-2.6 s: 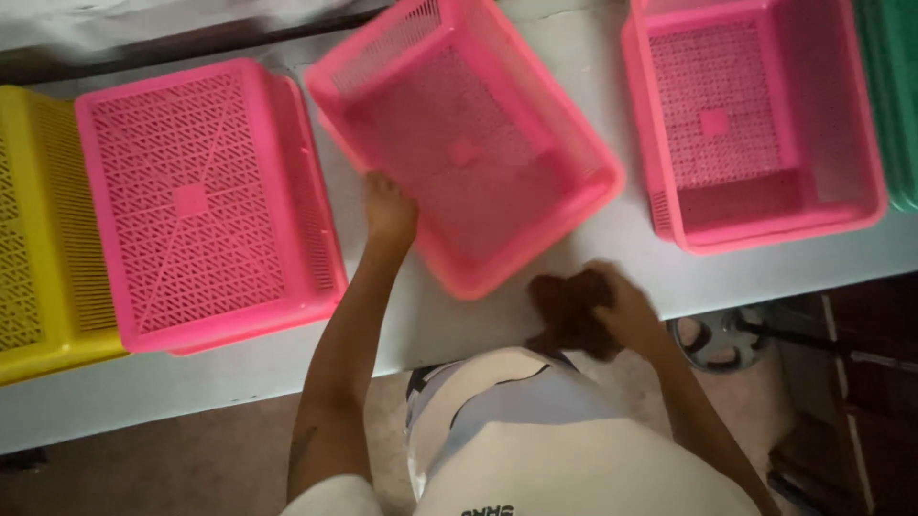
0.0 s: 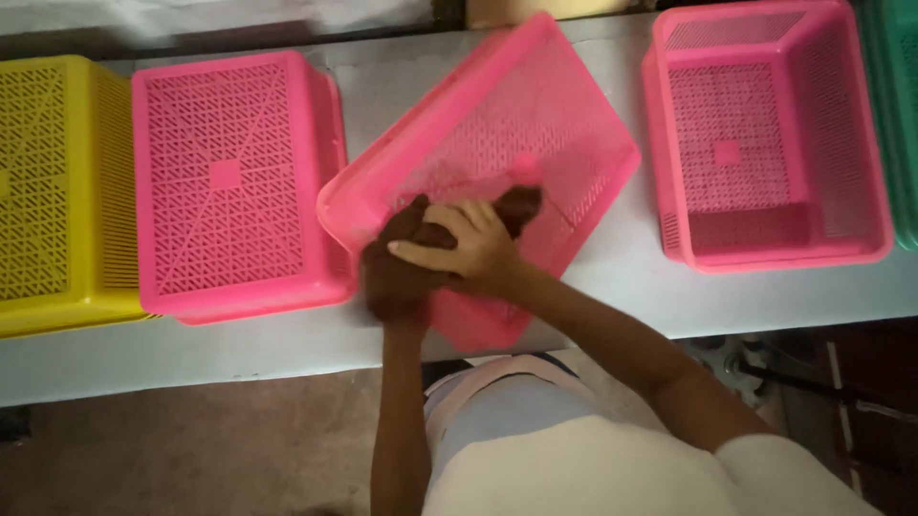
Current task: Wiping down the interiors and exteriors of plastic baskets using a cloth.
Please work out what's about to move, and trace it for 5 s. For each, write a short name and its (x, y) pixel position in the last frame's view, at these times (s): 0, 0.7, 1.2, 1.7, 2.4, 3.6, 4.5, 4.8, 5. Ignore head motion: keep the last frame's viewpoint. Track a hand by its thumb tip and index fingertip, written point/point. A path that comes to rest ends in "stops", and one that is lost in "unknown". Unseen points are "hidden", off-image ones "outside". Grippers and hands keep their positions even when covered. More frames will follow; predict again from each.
brown cloth: (423, 251) (540, 58) (654, 88) (585, 145) (585, 166) (558, 132) (590, 222) (578, 249) (578, 249)
pink plastic basket: (488, 179) (458, 203) (527, 202) (546, 178) (544, 177) (545, 197) (354, 164) (504, 143) (758, 155)
left hand: (376, 266)/(395, 251) (395, 286)/(381, 279) (443, 326)/(415, 318) (540, 316)/(527, 290) (521, 165)/(525, 137) (438, 260)/(429, 217) (342, 305)/(299, 242) (451, 278)/(406, 237) (608, 257)/(576, 199)
right hand: (408, 246)/(405, 242) (503, 28)/(550, 64) (710, 82)/(708, 70) (706, 104)/(681, 133) (660, 245)/(623, 211) (548, 150)/(564, 132) (596, 234)/(608, 218) (676, 257)/(694, 232) (904, 296)/outside

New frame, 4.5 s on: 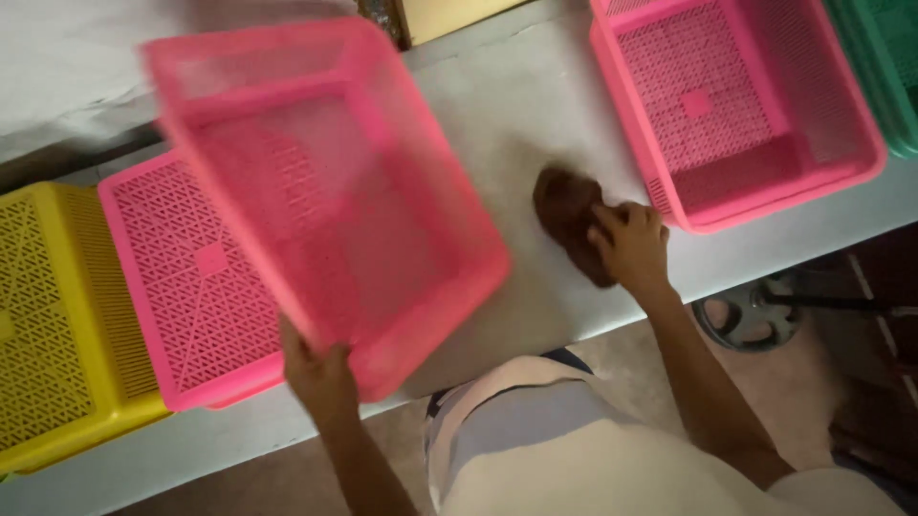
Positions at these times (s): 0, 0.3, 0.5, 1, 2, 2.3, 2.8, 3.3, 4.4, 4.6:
brown cloth: (574, 218) (567, 249) (567, 249) (567, 249) (567, 249) (567, 249) (567, 249) (645, 283) (399, 109) (451, 228)
pink plastic basket: (327, 208) (477, 147) (746, 102) (707, 124) (720, 107) stops
pink plastic basket: (208, 272) (208, 272) (208, 272) (208, 272) (166, 287) (86, 293) (452, 180) (478, 185) (474, 162) (486, 158)
left hand: (345, 350)/(290, 298) (449, 299)/(396, 266) (603, 244)/(559, 191) (650, 234)/(625, 182) (190, 383)/(152, 396) (169, 408)/(88, 429) (425, 293)/(380, 264) (439, 274)/(405, 246) (479, 299)/(420, 253) (484, 294)/(422, 248)
right hand: (588, 220)/(597, 201) (675, 225)/(690, 194) outside (854, 214)/(865, 172) (248, 305)/(283, 245) (285, 269)/(299, 198) (569, 204)/(576, 179) (654, 276)/(647, 251) (424, 123)/(417, 100) (483, 253)/(468, 233)

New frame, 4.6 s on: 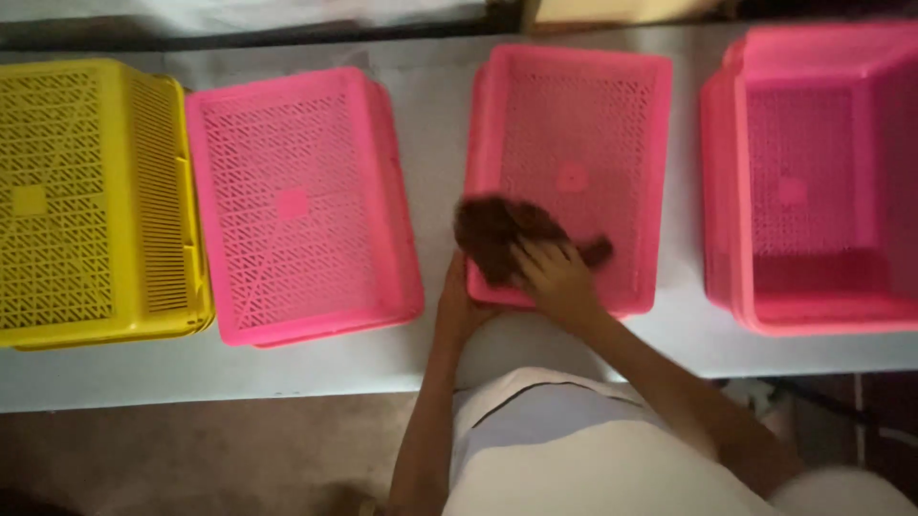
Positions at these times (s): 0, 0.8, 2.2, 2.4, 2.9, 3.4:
brown cloth: (514, 239) (544, 298) (622, 120) (599, 248) (572, 44) (503, 207)
pink plastic basket: (569, 179) (578, 171) (560, 169) (560, 175) (549, 157) (550, 160)
left hand: (513, 305)/(461, 243) (484, 292)/(468, 251) (498, 305)/(459, 254) (499, 308)/(464, 258) (498, 301)/(465, 255) (492, 309)/(464, 261)
right hand: (524, 265)/(515, 241) (542, 333)/(533, 318) (626, 143)/(639, 113) (593, 287)/(594, 268) (583, 62)/(595, 33) (522, 248)/(508, 232)

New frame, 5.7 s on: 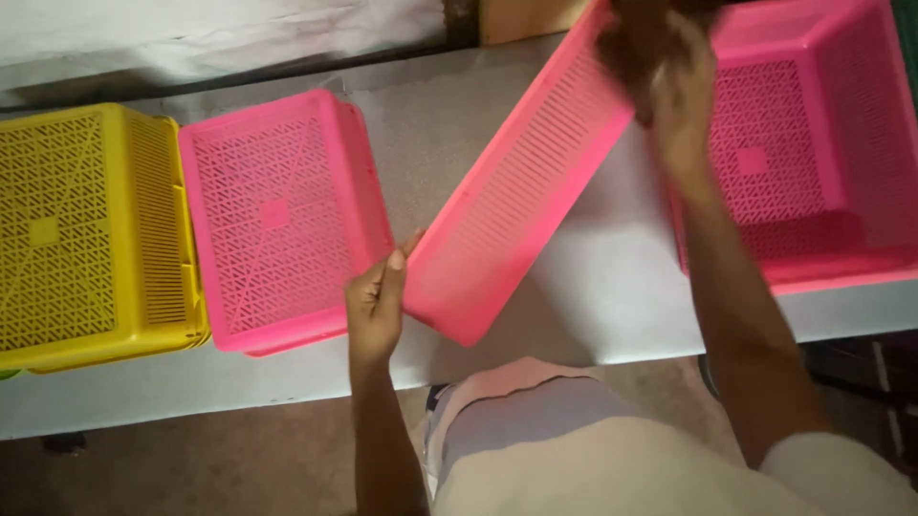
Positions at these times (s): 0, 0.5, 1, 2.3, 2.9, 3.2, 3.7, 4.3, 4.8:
brown cloth: (645, 50) (448, 220) (504, 230) (615, 222) (624, 168) (604, 300) (606, 233) (507, 82) (554, 173)
pink plastic basket: (524, 179) (541, 187) (579, 183) (511, 149) (502, 149) (521, 129) (454, 182) (463, 185) (469, 180)
left hand: (400, 256)/(420, 238) (391, 294)/(383, 271) (402, 285)/(415, 237) (588, 258)/(574, 257) (593, 266)/(571, 258) (572, 253)/(564, 242) (574, 290)/(557, 269) (536, 296)/(541, 298) (538, 285)/(537, 293)
right hand: (673, 55)/(666, 33) (502, 232)/(471, 220) (464, 281)/(468, 276) (616, 212)/(645, 179) (612, 165)/(659, 125) (627, 294)/(630, 266) (674, 275)/(678, 245) (507, 87)/(524, 31) (551, 174)/(572, 139)

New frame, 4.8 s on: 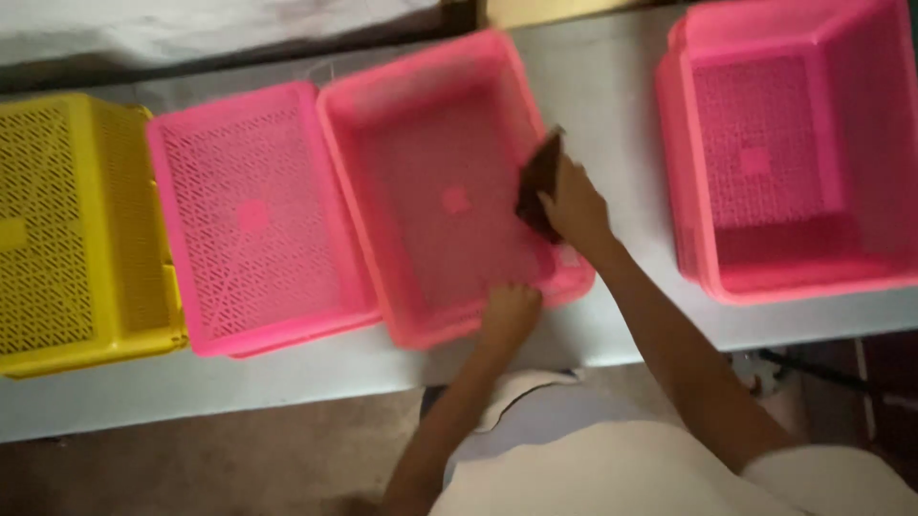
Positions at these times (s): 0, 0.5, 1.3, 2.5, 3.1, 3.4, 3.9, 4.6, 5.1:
brown cloth: (541, 186) (622, 308) (624, 202) (670, 276) (467, 233) (460, 259) (489, 207) (596, 308) (471, 328)
pink plastic basket: (453, 193) (535, 180) (492, 239) (533, 265) (534, 254) (521, 250) (532, 251) (529, 283) (546, 266)
left hand: (528, 299)/(527, 307) (490, 288)/(503, 265) (509, 348)/(544, 302) (515, 364)/(542, 333) (421, 213)/(391, 186) (415, 216)/(391, 187) (414, 220)/(391, 192) (415, 225)/(376, 184) (398, 219)/(371, 185)
right hand: (538, 188)/(559, 151) (620, 296)/(628, 277) (632, 179)/(649, 158) (690, 289)/(665, 259) (465, 267)/(454, 231) (468, 282)/(452, 265) (499, 212)/(489, 202) (579, 329)/(581, 313) (481, 338)/(479, 324)

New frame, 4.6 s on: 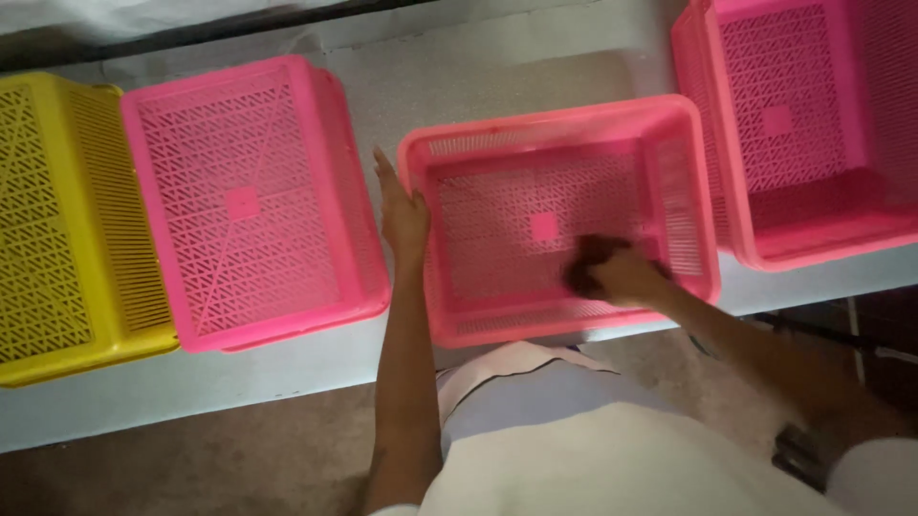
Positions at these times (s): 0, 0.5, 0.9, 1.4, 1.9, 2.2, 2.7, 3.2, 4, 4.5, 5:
brown cloth: (602, 268) (479, 289) (638, 244) (637, 258) (637, 258) (637, 258) (637, 258) (637, 258) (526, 204) (508, 30) (607, 241)
pink plastic basket: (554, 222) (555, 210) (501, 141) (611, 119) outside (818, 115) stops
pink plastic basket: (250, 204) (250, 204) (250, 204) (250, 204) (250, 204) (250, 204) (250, 204) (430, 151) (596, 152) (574, 140) (582, 147)
left hand: (415, 190)/(372, 146) (396, 185)/(366, 149) (381, 229)/(329, 204) (452, 260)/(435, 239) (739, 249)/(711, 271) (691, 269)/(681, 279) (256, 298)/(215, 302) (383, 275)/(343, 253) (514, 288)/(471, 227) (508, 285)/(466, 234) (509, 284)/(471, 235)
right hand: (582, 293)/(583, 278) (486, 303)/(482, 290) (635, 269)/(641, 235) (663, 260)/(687, 211) outside (900, 189)/outside (384, 248)/(390, 194) (508, 247)/(532, 196) (524, 279)/(520, 236) (478, 44)/(482, 27) (619, 294)/(600, 280)

